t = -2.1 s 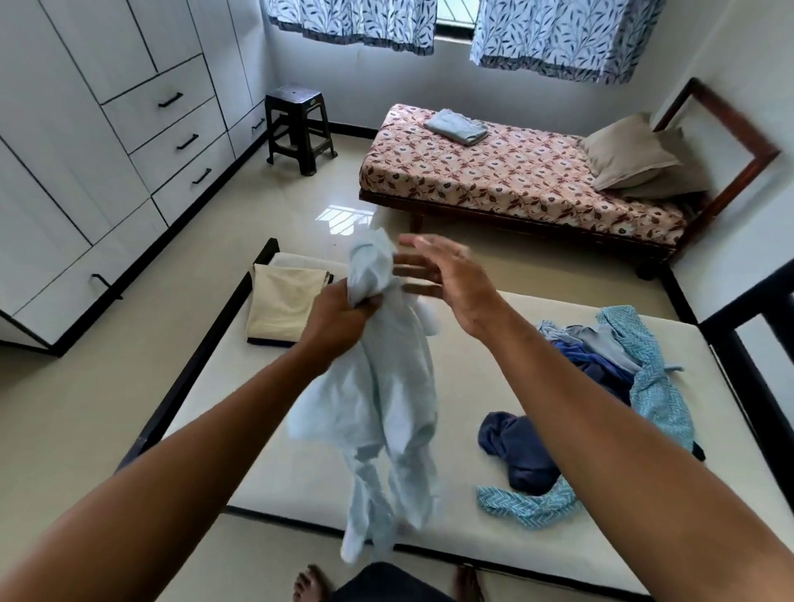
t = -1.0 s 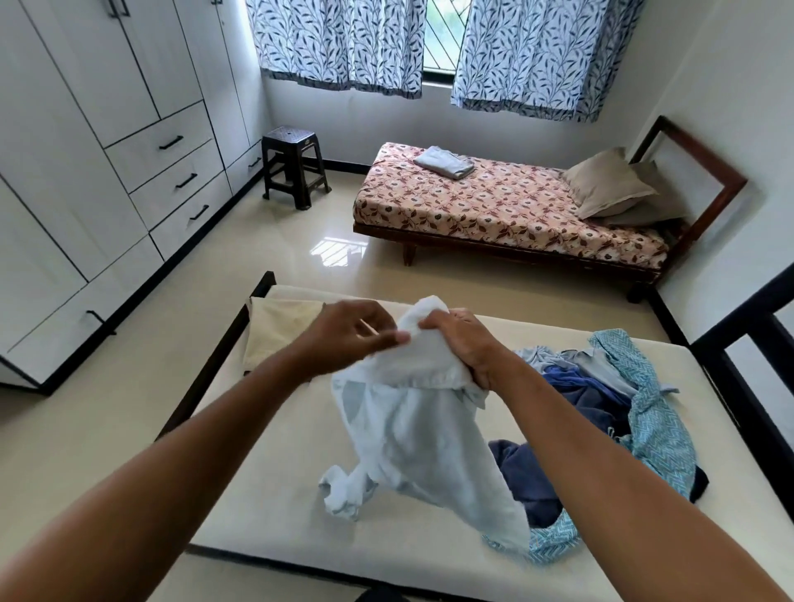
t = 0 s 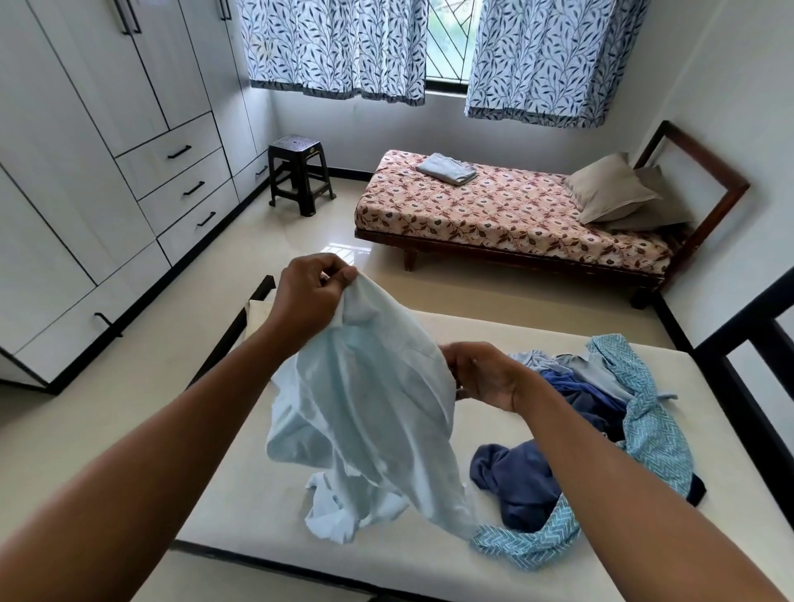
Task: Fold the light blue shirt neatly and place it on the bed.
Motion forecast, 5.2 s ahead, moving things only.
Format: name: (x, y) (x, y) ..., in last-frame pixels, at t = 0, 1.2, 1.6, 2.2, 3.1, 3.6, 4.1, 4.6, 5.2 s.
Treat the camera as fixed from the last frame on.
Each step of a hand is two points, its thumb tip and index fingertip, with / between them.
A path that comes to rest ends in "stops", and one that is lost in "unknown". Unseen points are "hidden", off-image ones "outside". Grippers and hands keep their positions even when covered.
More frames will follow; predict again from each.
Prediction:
light blue long-sleeved shirt: (368, 403) (350, 380) (383, 378) (373, 358) (338, 335) (332, 312) (336, 280) (331, 278) (344, 292)
left hand: (352, 270)/(352, 283) (322, 299)/(313, 294) (324, 280)/(314, 287) (293, 238)/(302, 242) (353, 225)/(355, 217) (348, 172)/(344, 172) (343, 128)/(339, 132) (342, 121)/(339, 123) (310, 147)/(301, 149)
right hand: (433, 344)/(430, 375) (432, 245)/(440, 273) (446, 214)/(442, 228) (454, 253)/(454, 252) (361, 201)/(367, 209) (380, 285)/(381, 281) (366, 265)/(371, 253) (358, 238)/(371, 227) (405, 200)/(411, 224)

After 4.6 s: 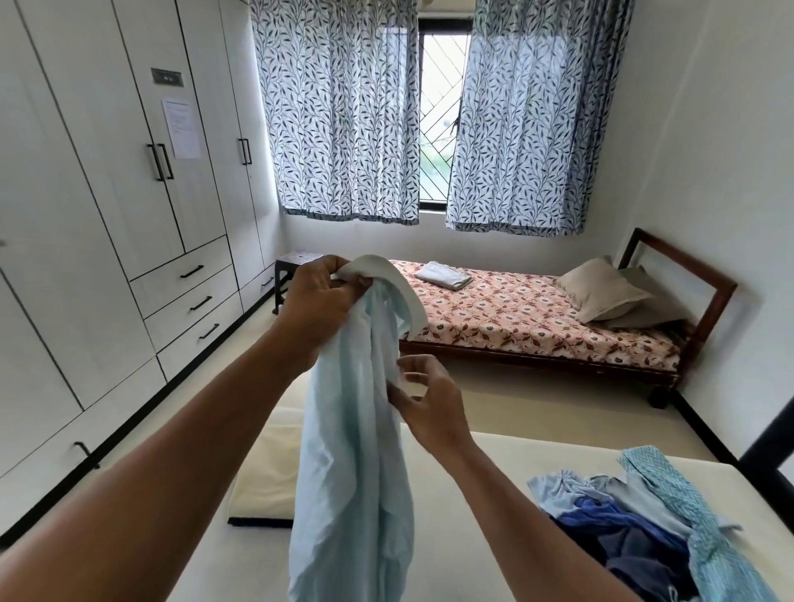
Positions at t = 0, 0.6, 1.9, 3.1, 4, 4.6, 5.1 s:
light blue long-sleeved shirt: (354, 441) (367, 455) (409, 453) outside (387, 562) (400, 561) (396, 579)
left hand: (368, 280)/(363, 281) (333, 301)/(324, 304) (250, 320)/(260, 317) (288, 464)/(280, 478) (340, 452)/(340, 458) (389, 565)/(398, 531) outside
right hand: (381, 387)/(393, 373) (430, 346)/(436, 369) (571, 339)/(580, 341) (534, 486)/(552, 501) (465, 473)/(465, 479) (458, 542)/(461, 528) outside

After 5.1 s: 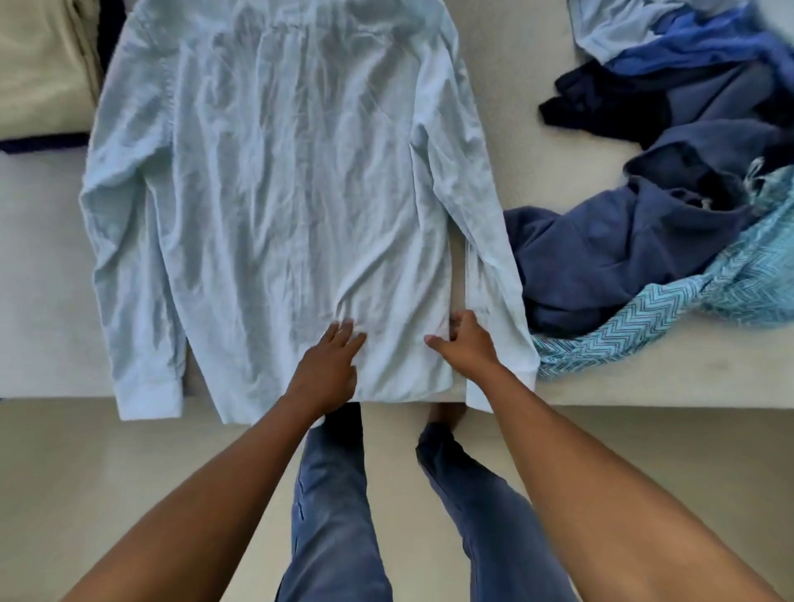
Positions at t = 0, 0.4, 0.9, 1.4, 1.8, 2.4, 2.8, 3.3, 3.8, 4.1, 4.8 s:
light blue long-sleeved shirt: (310, 199) (311, 224) (298, 236) (281, 229) (287, 236) (284, 213) (308, 199) (325, 195) (292, 202) (296, 187) (322, 207)
left hand: (351, 368)/(359, 330) (341, 406)/(350, 376) (225, 350)/(200, 354) (212, 369)/(209, 365) (207, 405)/(191, 401) (317, 367)/(317, 345) (408, 335)/(406, 317) (486, 187)/(503, 230) (184, 200)/(181, 213) (331, 216)/(333, 218) (325, 103)/(319, 105)
right hand: (426, 341)/(447, 327) (463, 371)/(467, 373) (352, 380)/(350, 354) (273, 366)/(274, 351) (301, 376)/(302, 365) (442, 340)/(460, 322) (514, 332)/(527, 327) (551, 219)/(557, 193) (427, 289)/(441, 264) (444, 321)/(468, 311) (424, 375)/(436, 368)

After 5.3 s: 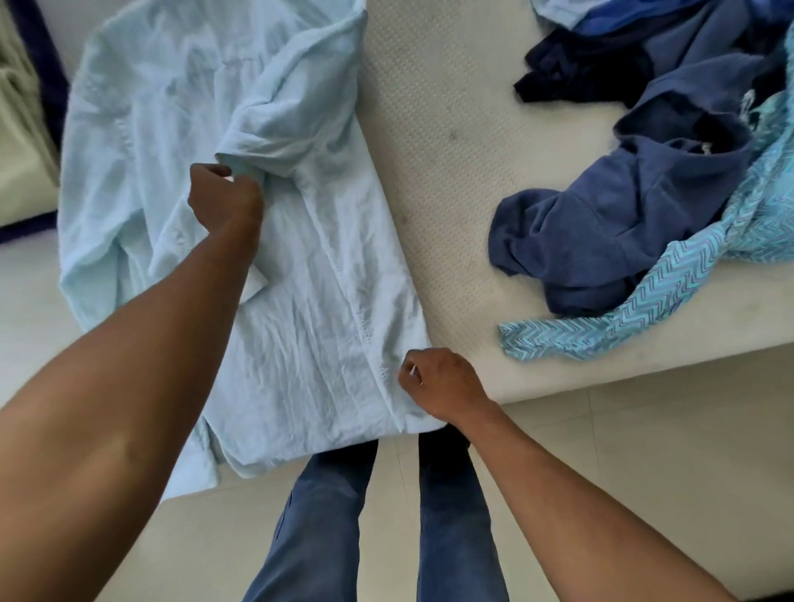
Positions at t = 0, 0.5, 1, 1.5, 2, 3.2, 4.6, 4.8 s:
light blue long-sleeved shirt: (273, 236) (264, 228) (239, 214) (233, 220) (201, 224) (251, 247) (242, 248) (244, 246)
left hand: (232, 180)/(225, 175) (236, 182)/(210, 158) (197, 223)/(184, 225) (185, 243)/(172, 267) (258, 258)/(274, 250) (354, 390)/(356, 385) (392, 360)/(393, 371) (388, 351)/(384, 372)
right hand: (400, 371)/(410, 374) (351, 142)/(351, 132) (301, 93)/(277, 39) (296, 250)/(295, 238) (283, 320)/(267, 309) (402, 369)/(399, 364) (426, 376)/(410, 372) (415, 360)/(412, 357)

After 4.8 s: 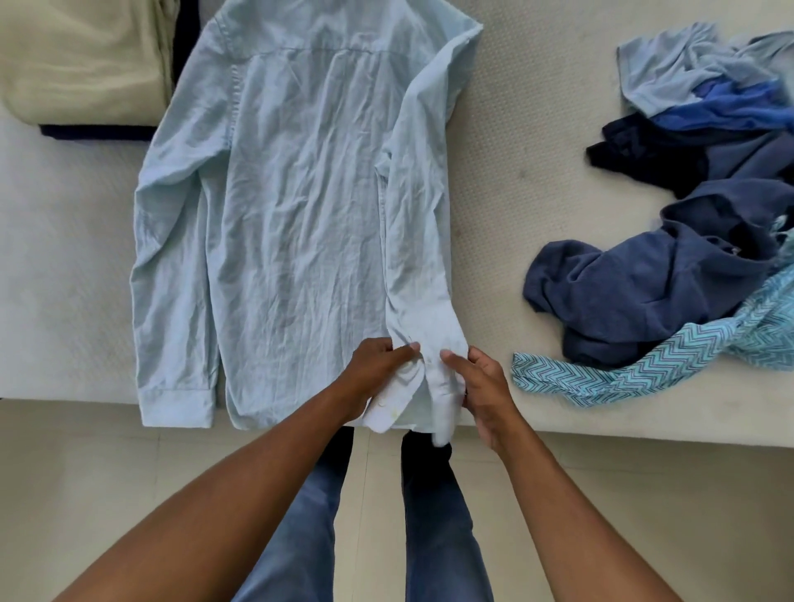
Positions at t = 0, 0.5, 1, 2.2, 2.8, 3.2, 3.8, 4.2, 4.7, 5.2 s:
light blue long-sleeved shirt: (323, 211) (326, 208) (323, 211) (339, 205) (341, 207) (340, 206) (327, 215) (321, 218) (324, 216) (330, 201)
left hand: (422, 344)/(408, 364) (398, 392)/(401, 381) (388, 326)/(383, 325) (360, 144)/(350, 142) (350, 135)/(347, 153) (370, 170)/(344, 174) (373, 284)/(360, 274) (396, 374)/(381, 350) (395, 380)/(376, 386) (366, 208)/(370, 169)
right hand: (443, 360)/(440, 356) (451, 385)/(446, 382) (425, 317)/(432, 319) (444, 75)/(454, 92) (438, 63)/(451, 65) (432, 134)/(455, 136) (437, 278)/(454, 264) (428, 379)/(447, 355) (435, 382)/(451, 379) (444, 156)/(441, 151)

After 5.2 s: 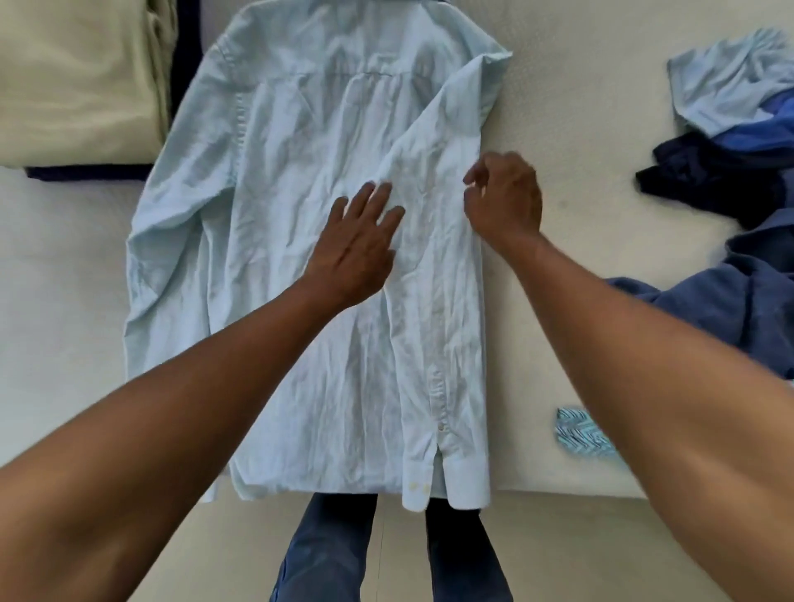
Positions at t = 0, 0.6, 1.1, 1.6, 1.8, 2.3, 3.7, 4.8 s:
light blue long-sleeved shirt: (347, 242) (341, 235) (326, 256) (260, 280) (250, 294) (336, 262) (362, 252) (384, 267)
left hand: (388, 249)/(392, 206) (323, 274)/(327, 222) (178, 327)/(122, 317) outside (151, 217)/(153, 154) (239, 385)/(205, 372) (321, 474)/(329, 448) (275, 475)/(274, 481)
right hand: (477, 189)/(473, 183) (423, 215)/(431, 165) (345, 316)/(341, 279) (284, 268)/(284, 244) (268, 176)/(260, 190) (395, 116)/(385, 164) (471, 103)/(479, 93) (369, 458)/(369, 471)

